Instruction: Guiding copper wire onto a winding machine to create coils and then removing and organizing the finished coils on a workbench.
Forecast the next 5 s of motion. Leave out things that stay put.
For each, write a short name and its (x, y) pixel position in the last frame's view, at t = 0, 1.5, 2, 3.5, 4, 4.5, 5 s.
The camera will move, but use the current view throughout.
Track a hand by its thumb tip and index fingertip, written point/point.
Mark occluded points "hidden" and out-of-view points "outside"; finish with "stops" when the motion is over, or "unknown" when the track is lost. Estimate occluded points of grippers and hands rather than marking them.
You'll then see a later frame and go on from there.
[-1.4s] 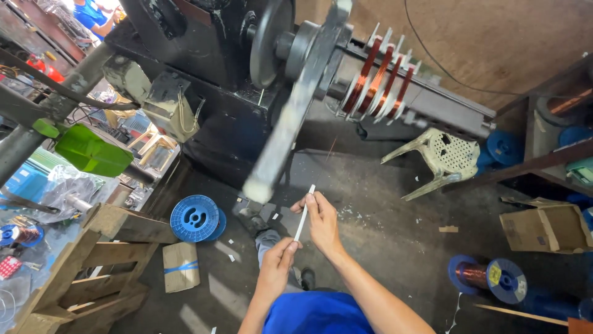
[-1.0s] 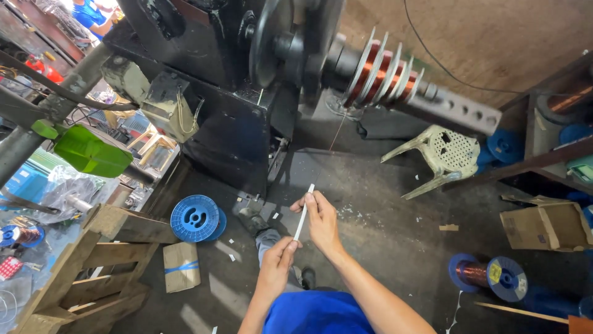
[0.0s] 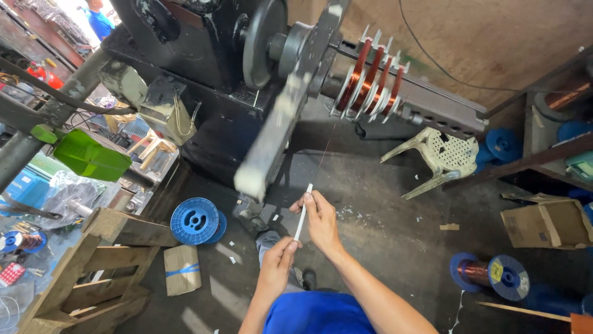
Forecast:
white wire guide tube: (303, 212) (308, 209) (311, 209) (331, 216) (323, 207) (303, 205) (295, 192)
metal winding arm with coil former: (306, 71) (306, 71) (306, 71) (312, 65) (308, 63) (317, 65) (317, 65)
left hand: (295, 243)/(302, 250) (298, 236)/(306, 245) (292, 231)/(292, 222) (279, 177)/(273, 155) (280, 182)/(265, 157) (176, 146)/(151, 138) (171, 150)/(137, 142)
right hand: (307, 195)/(299, 207) (309, 187)/(304, 202) (313, 186)/(307, 201) (325, 188)/(318, 203) (326, 183)/(320, 194) (322, 191)/(315, 202) (311, 189)/(305, 199)

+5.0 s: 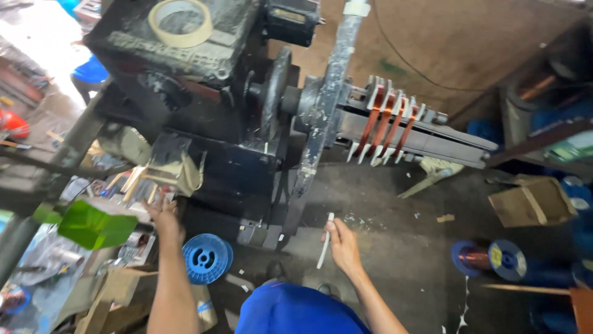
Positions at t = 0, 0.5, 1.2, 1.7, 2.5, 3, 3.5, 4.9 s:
white wire guide tube: (326, 241) (326, 244) (323, 250) (308, 234) stops
left hand: (174, 198)/(138, 195) (270, 212)/(272, 210) (366, 125)/(370, 130) (365, 130)/(366, 125) (360, 139)/(358, 139) (360, 137)/(359, 136) (364, 138)/(362, 138) (366, 120)/(371, 122)
right hand: (329, 223)/(324, 232) (331, 229)/(324, 243) (320, 238)/(317, 251) (374, 136)/(377, 130) (359, 123)/(367, 129) (359, 123)/(366, 132) (360, 124)/(364, 136) (352, 209)/(358, 201)

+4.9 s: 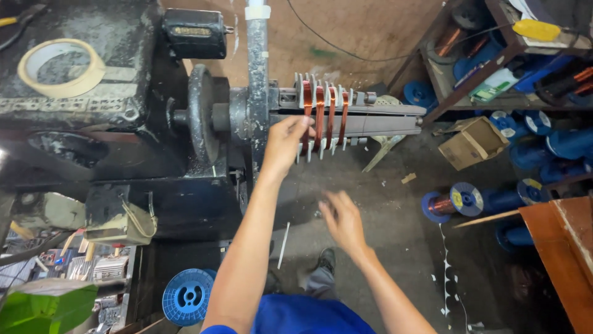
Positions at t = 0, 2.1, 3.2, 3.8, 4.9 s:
left hand: (307, 118)/(312, 119) (401, 229)/(395, 230) (464, 280)/(456, 285) outside outside
right hand: (320, 206)/(323, 196) outside outside outside outside

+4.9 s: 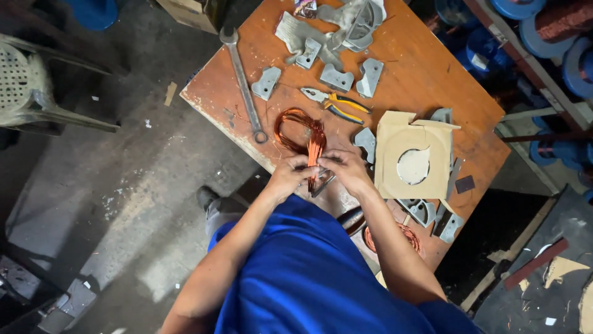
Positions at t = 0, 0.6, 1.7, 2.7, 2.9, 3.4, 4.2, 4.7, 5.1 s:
right hand: (318, 160)/(320, 157) (324, 161)/(323, 159) (318, 164)/(318, 161) (318, 161)/(321, 161) (315, 165)/(320, 167) (317, 163)/(322, 166) (317, 162)/(322, 164) (309, 167)/(311, 162) (320, 161)/(320, 159)

